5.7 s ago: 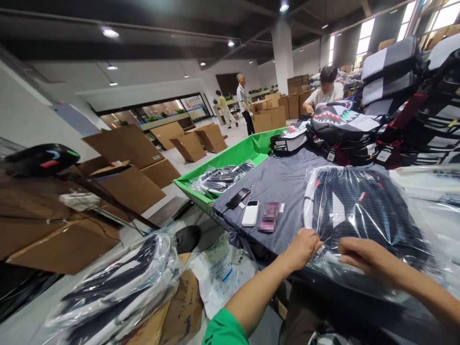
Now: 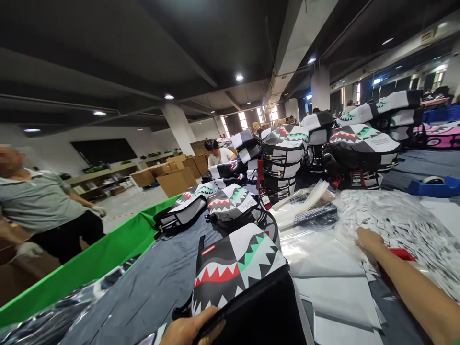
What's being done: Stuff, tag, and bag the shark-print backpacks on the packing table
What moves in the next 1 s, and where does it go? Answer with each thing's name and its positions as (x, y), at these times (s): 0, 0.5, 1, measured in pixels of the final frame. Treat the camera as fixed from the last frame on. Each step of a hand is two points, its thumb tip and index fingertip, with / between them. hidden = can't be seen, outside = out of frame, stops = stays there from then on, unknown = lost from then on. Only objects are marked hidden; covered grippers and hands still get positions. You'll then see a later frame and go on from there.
small white desiccant packet: hidden (372, 226) outside
right hand: (356, 237)/(359, 235) (369, 221)/(375, 230) outside

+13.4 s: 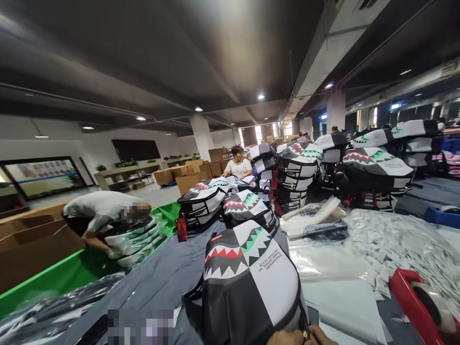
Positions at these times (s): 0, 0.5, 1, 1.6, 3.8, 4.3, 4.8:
black and white shark-print backpack: hidden (257, 285) (247, 286) (244, 290) (238, 290) stops

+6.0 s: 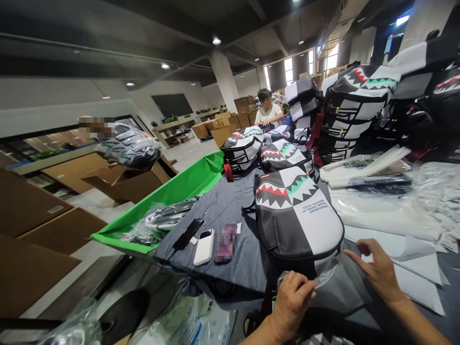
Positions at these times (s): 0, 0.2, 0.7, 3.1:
translucent white wrapping sheet: (339, 283) (323, 284) (322, 289) (308, 267)
left hand: (314, 289)/(316, 284) (315, 290)/(315, 288) (312, 293)/(305, 293) unknown
right hand: (345, 255)/(351, 253) (341, 277)/(332, 270) (337, 275)/(341, 284) (335, 261)/(332, 269)

